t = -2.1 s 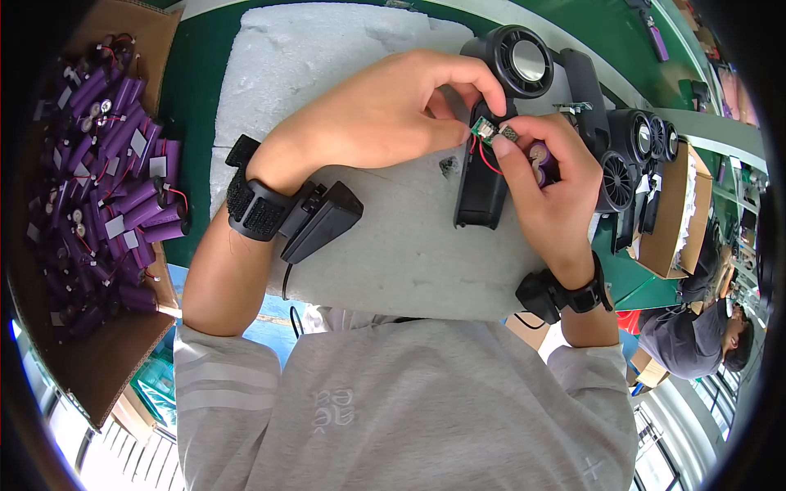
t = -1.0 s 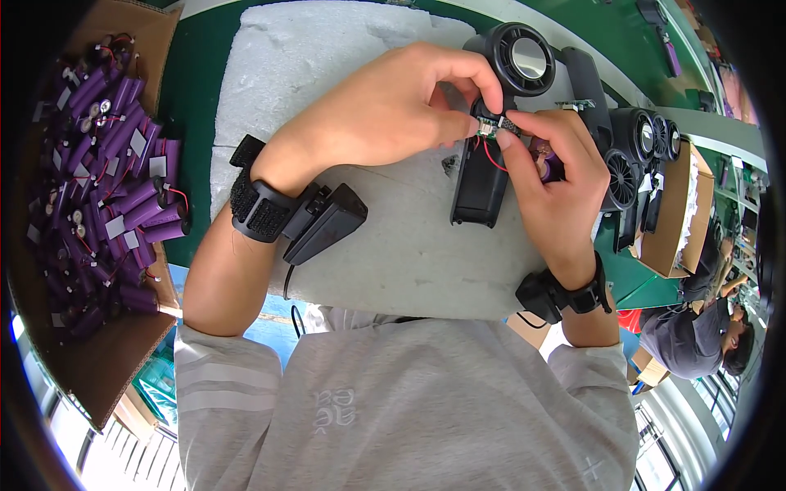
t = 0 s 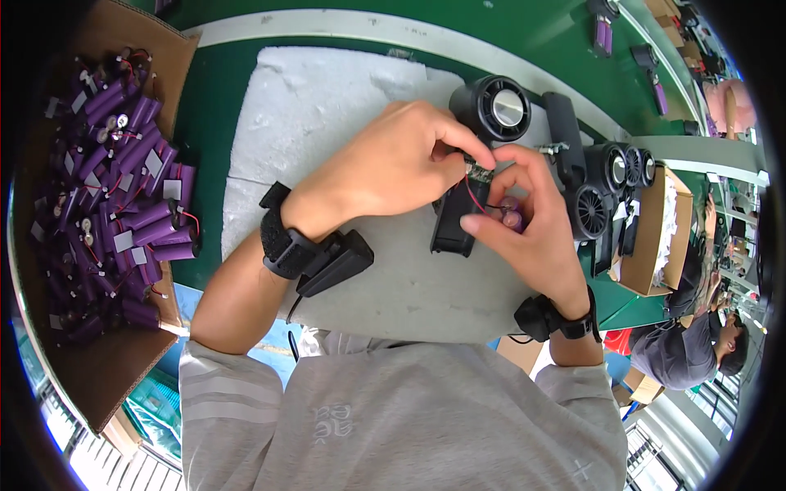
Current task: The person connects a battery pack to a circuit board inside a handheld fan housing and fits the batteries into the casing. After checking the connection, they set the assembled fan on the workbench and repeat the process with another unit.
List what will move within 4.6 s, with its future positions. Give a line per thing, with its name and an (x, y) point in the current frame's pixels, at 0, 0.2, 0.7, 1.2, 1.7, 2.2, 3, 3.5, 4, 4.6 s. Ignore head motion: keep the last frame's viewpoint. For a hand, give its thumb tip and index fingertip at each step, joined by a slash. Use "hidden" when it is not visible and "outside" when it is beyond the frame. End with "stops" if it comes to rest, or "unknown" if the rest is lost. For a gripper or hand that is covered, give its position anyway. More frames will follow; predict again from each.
black handheld fan housing: (476, 162) (457, 131) (448, 122) (448, 124) (454, 125) stops
purple battery pack: (512, 216) (496, 204) (492, 178) (481, 172) (483, 170) (484, 172) (482, 169) (499, 179) (482, 200) (495, 218)
small green circuit board: (479, 172) (458, 136) (448, 126) (447, 128) (455, 131) (456, 130) (455, 128) (458, 128) (454, 131) (460, 133)
left hand: (446, 163)/(476, 163) (437, 137)/(465, 132) (425, 143)/(451, 126) (424, 144)/(450, 126) (435, 142)/(461, 121) (436, 137)/(459, 119) (437, 139)/(456, 118) (435, 140)/(456, 121) (439, 148)/(456, 125) (459, 159)/(462, 131)
right hand: (474, 222)/(490, 154) (476, 227)/(490, 146) (494, 188)/(501, 164) (491, 198)/(497, 193) (491, 197)/(500, 204) (498, 185)/(508, 187) (504, 180)/(512, 175) (605, 134)/(616, 95) (491, 213)/(487, 143) (492, 274)/(500, 138)

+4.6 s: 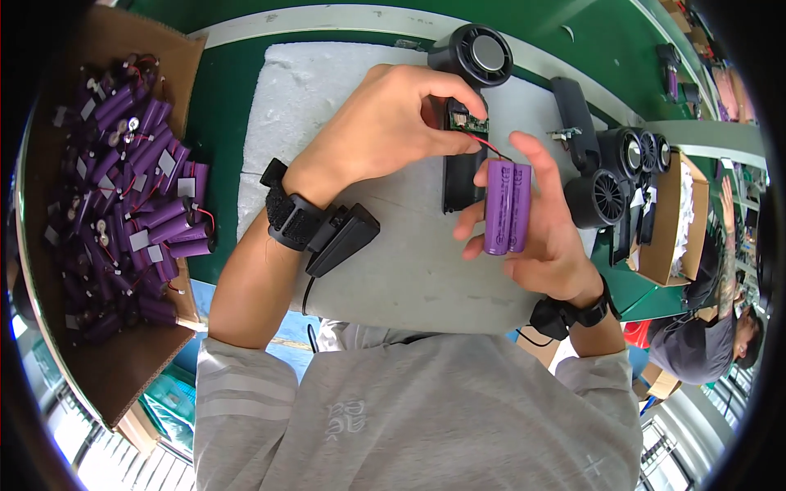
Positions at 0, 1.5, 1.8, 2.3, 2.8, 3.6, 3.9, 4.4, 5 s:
black handheld fan housing: (467, 118) (467, 131) (465, 130) (464, 129) (463, 128) (464, 122) (462, 124) (483, 145) (492, 147)
purple battery pack: (507, 207) (474, 195) (470, 194) (468, 191) (465, 190) (465, 181) (460, 179) (475, 206) (484, 199)
small green circuit board: (469, 123) (471, 140) hidden hidden hidden (461, 133) (460, 135) (466, 159) (475, 160)
left hand: (469, 149)/(472, 120) (457, 141)/(480, 123) (451, 146)/(473, 125) (456, 145)/(474, 126) (457, 144)/(472, 128) (454, 166)/(473, 132) (453, 163)/(469, 129) (462, 187)/(484, 153) (459, 183)/(481, 152)
right hand: (506, 264)/(509, 126) (475, 232)/(469, 164) (477, 231)/(468, 175) (475, 232)/(463, 184) (470, 229)/(463, 183) (459, 220)/(480, 201) (459, 219)/(473, 195) (479, 174)/(482, 154) (480, 229)/(482, 183)

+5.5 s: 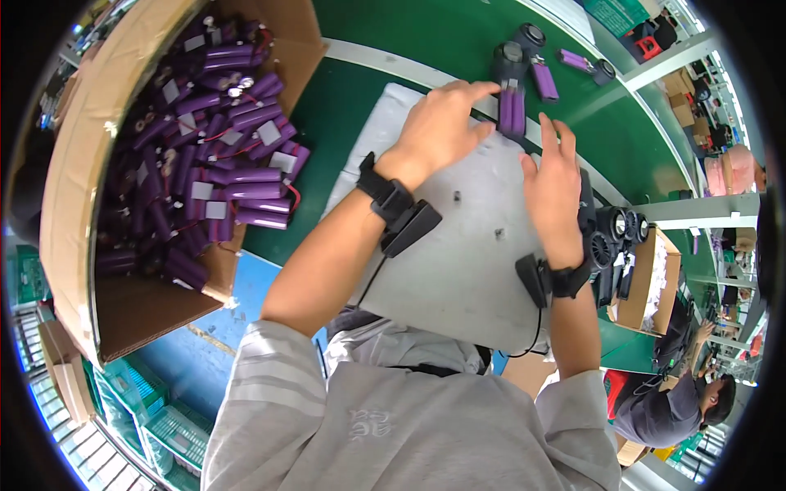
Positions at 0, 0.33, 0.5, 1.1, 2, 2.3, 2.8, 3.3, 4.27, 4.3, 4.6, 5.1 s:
black handheld fan housing: (511, 88) (510, 54) stops
purple battery pack: (512, 113) (520, 75) stops
black handheld fan housing: (589, 221) (589, 221) (589, 221) (589, 221) (589, 221) (589, 221) (589, 221) (577, 223) (529, 190) (529, 191) (522, 200) (527, 201)
purple battery pack: hidden hidden hidden hidden (531, 178) (552, 229) (521, 250) (525, 263) (547, 236) (542, 234) (528, 242) (535, 245)
small green circuit board: (569, 207) (569, 207) (569, 207) (569, 207) (569, 207) (569, 207) (569, 207) (545, 205) (488, 202) (488, 204) (488, 214) (497, 200)
left hand: (494, 140)/(500, 112) (463, 119)/(459, 95) (428, 120)/(423, 91) (320, 178)/(338, 142) (521, 161)/(508, 145) (549, 210)/(543, 201) (530, 209)/(525, 197) (549, 220)/(577, 217) (514, 179)/(506, 192) (516, 183)/(507, 196) (520, 206)/(506, 210) (512, 215)/(512, 199)
right hand: (526, 157)/(544, 122) (489, 232)/(494, 192) (485, 259)/(487, 222) (486, 258)/(487, 237) (505, 253)/(504, 223) (539, 231)/(534, 199) (518, 258)/(523, 235) (511, 274)/(527, 253) (520, 236)/(542, 223) (517, 235)/(539, 221) (505, 244)/(528, 228) (519, 241)/(536, 230)

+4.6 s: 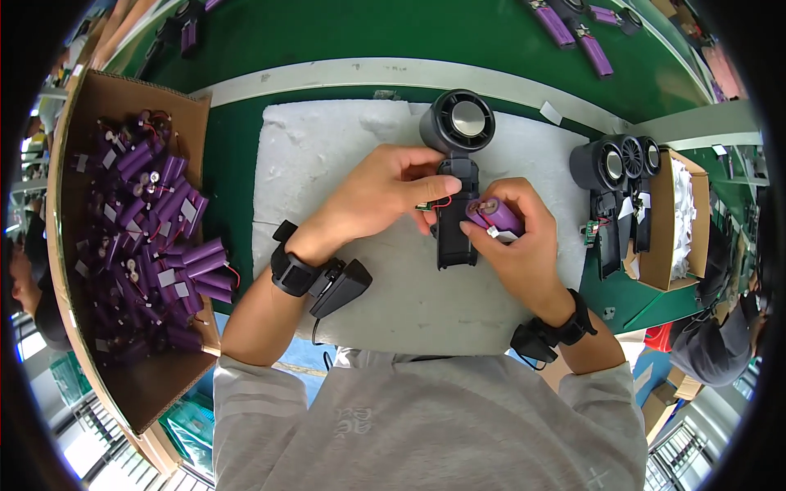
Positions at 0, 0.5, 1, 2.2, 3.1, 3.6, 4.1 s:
black handheld fan housing: (457, 177) (465, 175) (469, 178) (473, 185) (472, 187) (466, 193) (466, 193)
purple battery pack: (495, 217) (504, 219) stops
small green circuit board: (425, 204) (435, 179) (436, 176) (445, 190) (455, 194) (452, 191) (462, 203)
left hand: (460, 183)/(456, 184) (457, 194)/(461, 168) (455, 199)/(457, 168) (458, 218)/(457, 192) (459, 223)/(472, 192) (455, 215)/(467, 179) (457, 223)/(474, 192)
right hand: (467, 226)/(489, 201) (484, 217)/(499, 200) (484, 219)/(495, 204) (476, 211)/(488, 205) (477, 217)/(482, 211) (465, 217)/(473, 203) (467, 224)/(476, 212)

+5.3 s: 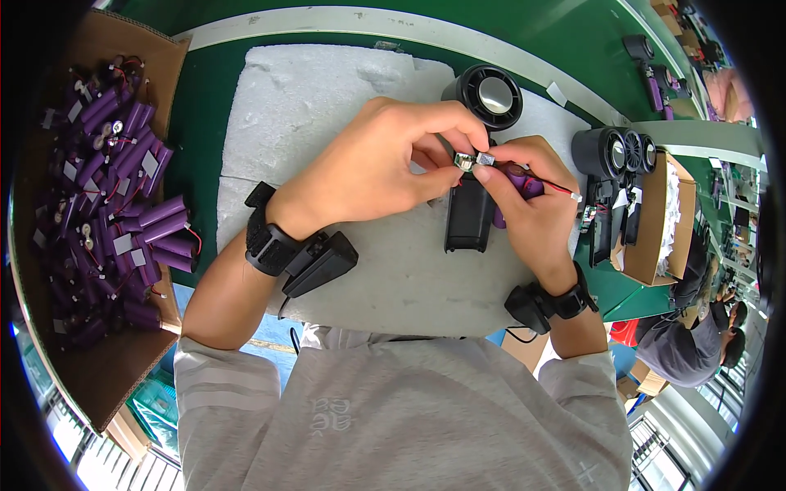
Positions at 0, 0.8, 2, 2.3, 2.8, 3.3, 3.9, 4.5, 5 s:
black handheld fan housing: (476, 157) (477, 157) (476, 156) (475, 158) (475, 156) (476, 156) (475, 157) (475, 160) (455, 131)
purple battery pack: (518, 188) (520, 190) (519, 191) (518, 193) (518, 193) (519, 194) (521, 191) (513, 191) (512, 170)
small green circuit board: (473, 161) (479, 157) (474, 163) (474, 165) (474, 164) (474, 165) (480, 162) (480, 174) (456, 140)
left hand: (450, 176)/(476, 145) (455, 182)/(463, 146) (456, 182)/(466, 151) (454, 183)/(465, 152) (456, 183)/(467, 152) (455, 183)/(466, 152) (460, 167)/(472, 152) (460, 170)/(481, 163) (440, 147)/(462, 129)
right hand: (477, 171)/(488, 153) (482, 166)/(494, 155) (483, 171)/(485, 151) (484, 173)/(485, 151) (484, 176)/(487, 153) (485, 174)/(485, 153) (485, 171)/(490, 146) (507, 172)/(508, 135) (533, 140)/(529, 129)

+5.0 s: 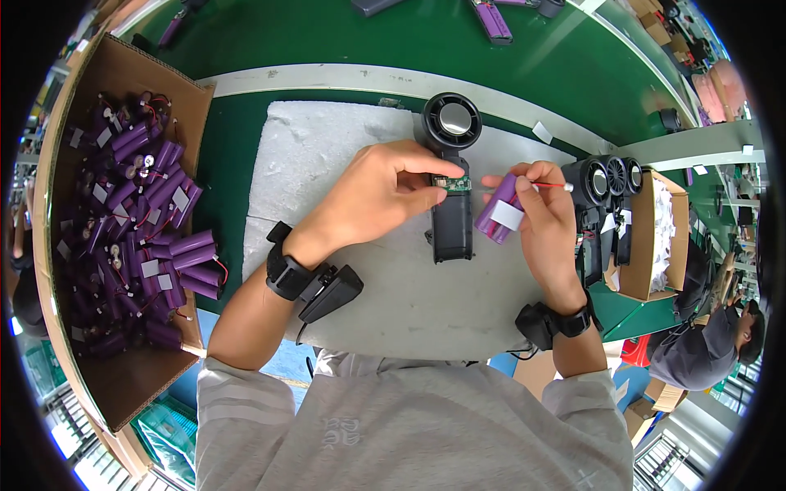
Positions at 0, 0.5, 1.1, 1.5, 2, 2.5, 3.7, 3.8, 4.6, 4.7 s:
black handheld fan housing: (451, 177) (451, 178) (456, 180) (459, 185) stops
purple battery pack: (504, 207) (510, 222) (501, 231) (490, 244) (490, 241) (490, 237) (498, 234) (498, 234) (502, 228) (502, 228)
small green circuit board: (452, 184) (452, 184) (456, 187) (460, 194) (469, 194) stops
left hand: (438, 191)/(457, 174) (440, 197)/(455, 175) (445, 200)/(458, 178) (451, 206)/(465, 183) (457, 206)/(469, 187) (458, 203)/(467, 187) (459, 206)/(467, 189) (459, 206)/(467, 189) stops
right hand: (521, 178)/(517, 169) (521, 173)/(499, 192) (480, 206)/(482, 211) (469, 219)/(471, 216) (470, 214)/(468, 213) (474, 203)/(474, 215) (472, 210)/(479, 210) (472, 212)/(478, 212) (470, 212)/(473, 208) (471, 211)/(473, 205)

